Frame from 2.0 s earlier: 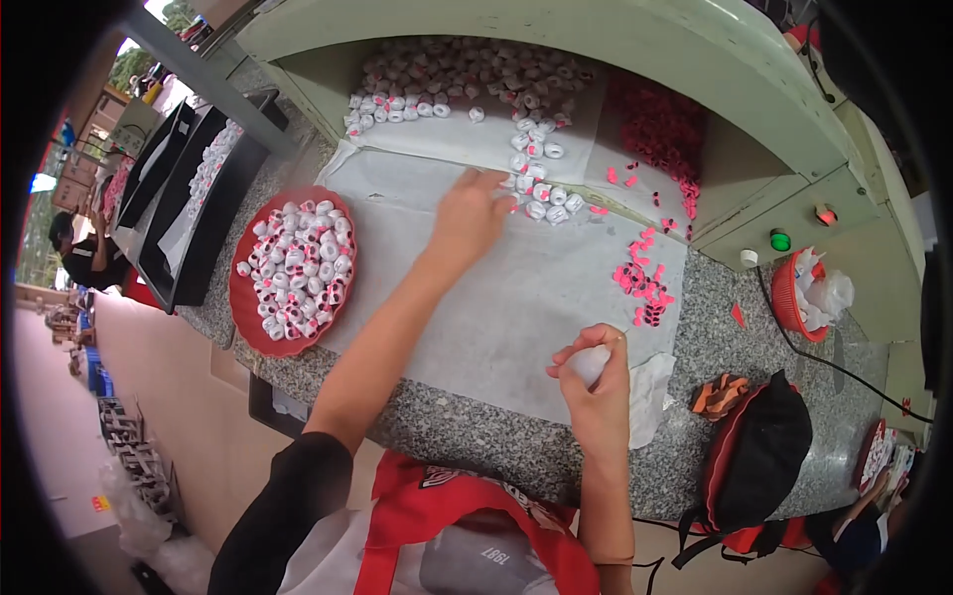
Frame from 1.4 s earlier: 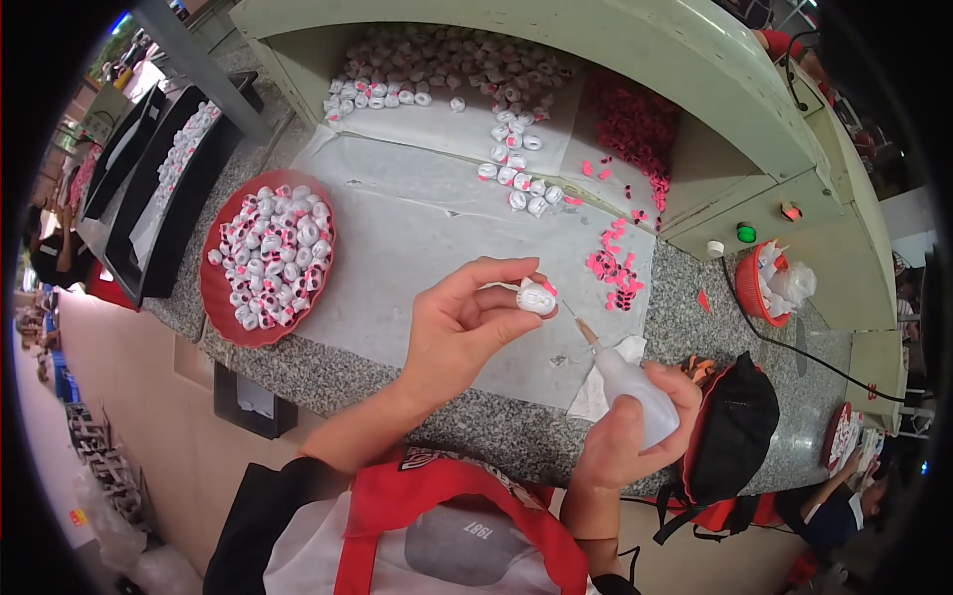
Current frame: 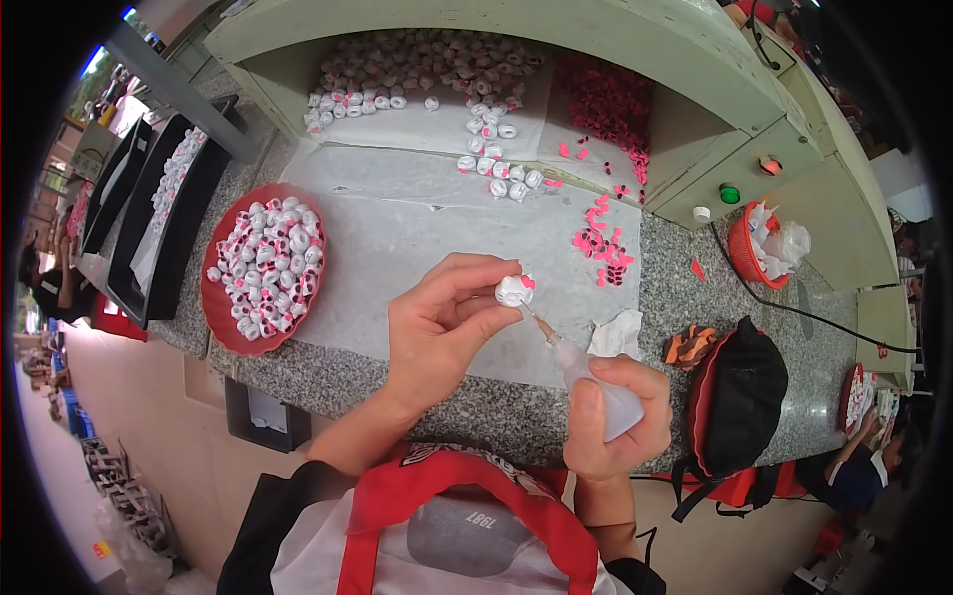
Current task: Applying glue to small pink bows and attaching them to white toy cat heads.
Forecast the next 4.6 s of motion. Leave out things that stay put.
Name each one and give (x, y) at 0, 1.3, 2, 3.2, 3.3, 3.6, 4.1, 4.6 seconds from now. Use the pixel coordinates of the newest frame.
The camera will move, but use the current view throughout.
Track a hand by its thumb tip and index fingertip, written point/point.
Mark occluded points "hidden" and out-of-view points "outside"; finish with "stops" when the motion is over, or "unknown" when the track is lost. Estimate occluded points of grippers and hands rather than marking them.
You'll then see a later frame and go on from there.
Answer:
translucent glue bottle: (602, 393) (599, 382) (609, 279) (527, 287) (531, 289) (542, 316) (650, 337) (606, 354)
white toy cat head: (515, 290) (514, 296) (488, 285) (440, 256) (439, 258) (446, 271) (548, 285) (543, 315)
small pink bow piece: hidden hidden hidden hidden hidden hidden (584, 313) (536, 327)
left hand: (510, 314)/(514, 266) (506, 318)/(510, 268) (481, 305)/(484, 268) (432, 273)/(437, 236) (430, 273)/(435, 236) (444, 290)/(451, 261) (534, 302)/(537, 262) (531, 332)/(541, 292)
right hand: (579, 381)/(602, 361) (583, 379)/(610, 350) (598, 279)/(614, 272) (538, 298)/(543, 286) (536, 298)/(543, 286) (537, 316)/(542, 308) (593, 321)/(604, 314) (555, 328)/(569, 320)

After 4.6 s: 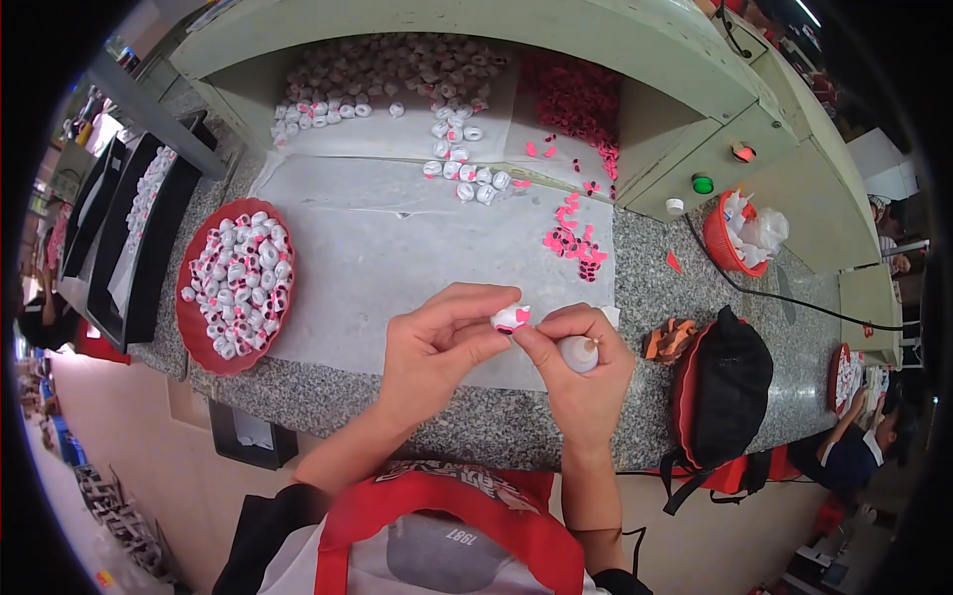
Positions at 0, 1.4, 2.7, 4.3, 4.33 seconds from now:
translucent glue bottle: (579, 353) (577, 339) (430, 304) (571, 386) (572, 386)
white toy cat head: (432, 170) (432, 170) (432, 170) (485, 295) (486, 295)
left hand: (500, 336)/(508, 294) (508, 346)/(508, 303) (268, 273)/(264, 253) (486, 318)/(475, 277) (486, 318)/(475, 277)
right hand: (525, 330)/(539, 320) (521, 337)/(532, 314) (391, 303)/(409, 289) (551, 378)/(569, 351) (553, 376)/(570, 349)

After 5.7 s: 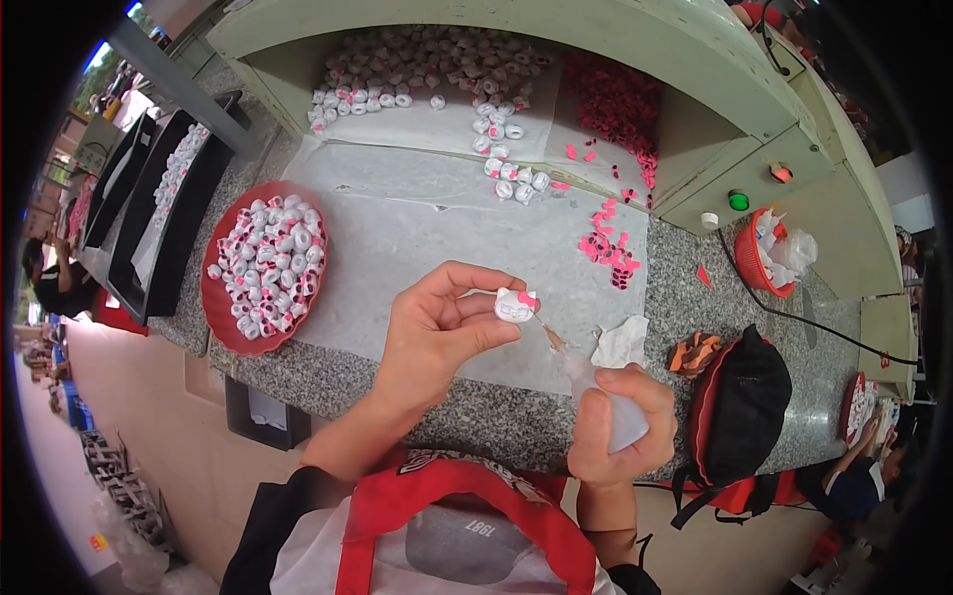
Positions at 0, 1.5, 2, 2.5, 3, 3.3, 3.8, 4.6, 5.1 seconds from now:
translucent glue bottle: (609, 405) (631, 307) (595, 324) (595, 309) (590, 304) (545, 294) (534, 279) (478, 336) (435, 306)
white toy cat head: (515, 305) (506, 294) (529, 300) (540, 300) (543, 284) (507, 287) (504, 263) (411, 333) hidden
small pink bow piece: hidden (575, 288) (524, 317) (542, 308) hidden hidden hidden hidden hidden
left hand: (512, 332)/(506, 283) (506, 316)/(505, 274) (517, 325)/(529, 284) (530, 313)/(545, 285) (532, 294)/(538, 275) (503, 293)/(509, 280) (490, 263)/(495, 246) (419, 344)/(415, 320) (277, 289)/(268, 267)
right hand: (586, 389)/(615, 376) (578, 296)/(584, 287) (535, 317)/(553, 306) (544, 321)/(552, 295) (547, 297)/(556, 288) (513, 299)/(523, 290) (509, 277)/(517, 266) (429, 325)/(431, 311) (390, 300)/(403, 285)

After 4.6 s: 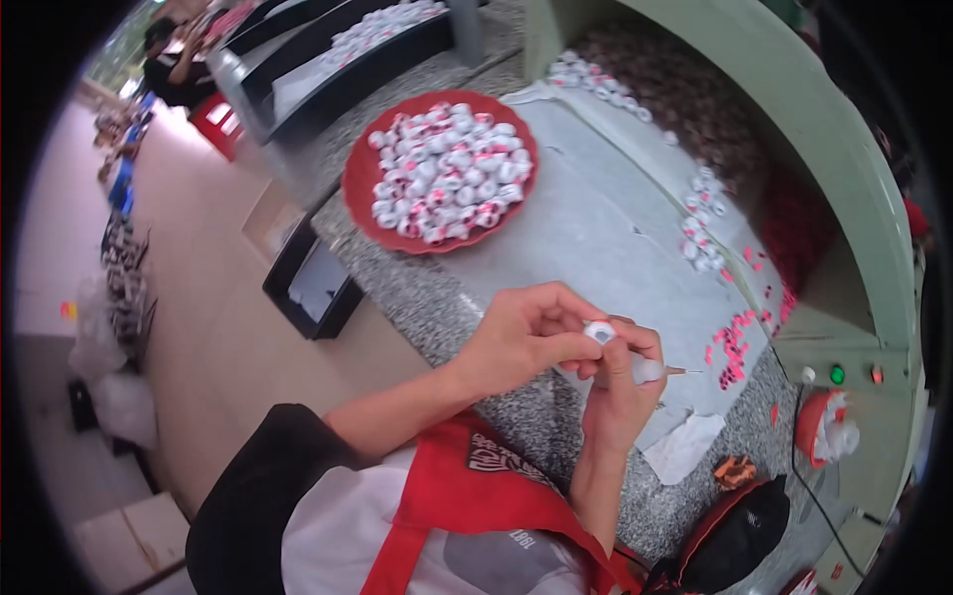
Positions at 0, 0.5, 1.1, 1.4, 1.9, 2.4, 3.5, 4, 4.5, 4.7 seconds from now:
translucent glue bottle: (645, 369) (602, 316) (705, 400) (718, 458) (711, 465) (711, 463) (718, 468) (725, 404) (726, 386) (736, 400)
white toy cat head: (691, 250) (691, 250) (677, 279) (694, 344) (696, 353) (695, 350) (695, 351) (673, 337) stops
left hand: (589, 345)/(596, 321) (446, 201)/(449, 174) (673, 275)/(679, 264) (681, 358)/(706, 326) (683, 371)/(701, 332) (679, 363)/(702, 334) (681, 370)/(696, 330) (659, 356)/(674, 317) stops
right hand: (611, 335)/(614, 322) (572, 287)/(583, 280) (697, 400)/(717, 388) (710, 452)/(735, 435) (701, 445)/(728, 442) (699, 442)/(727, 438) (706, 446)/(735, 442) (726, 396)/(725, 391) (709, 362)/(709, 353) (714, 373)/(717, 365)

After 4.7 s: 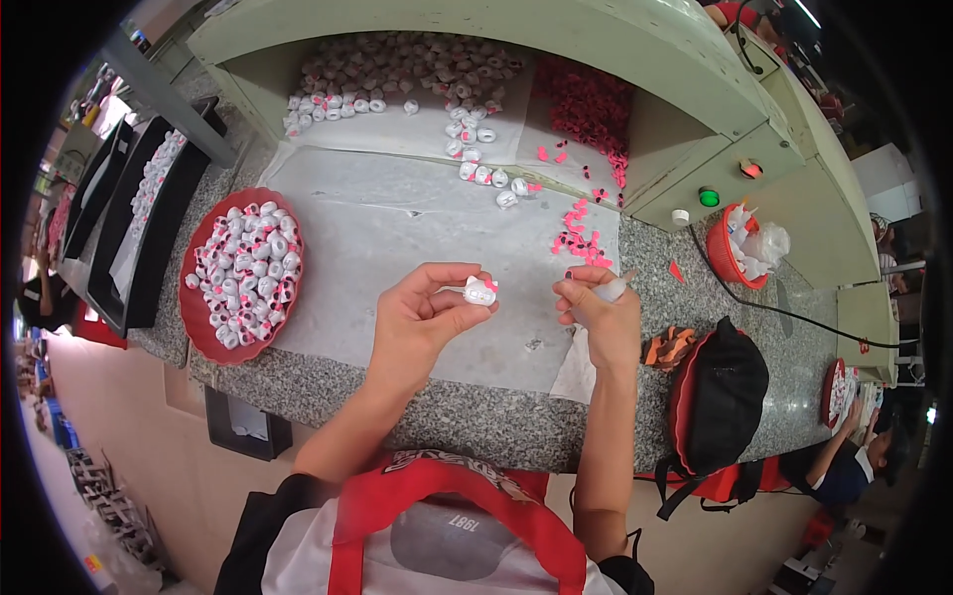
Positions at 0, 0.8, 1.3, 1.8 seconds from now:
translucent glue bottle: (609, 290) (573, 321) (567, 336) (541, 306)
white toy cat head: (479, 290) (499, 305) (506, 307) (494, 279)
small pink bow piece: (569, 277) (503, 317) (509, 319) (495, 285)
left hand: (482, 309)/(474, 271) (488, 318)/(491, 285) (496, 325)/(503, 290) (479, 281)/(487, 263)
right hand: (566, 282)/(569, 271) (509, 316)/(529, 314) (514, 330)/(525, 305) (497, 293)/(509, 272)

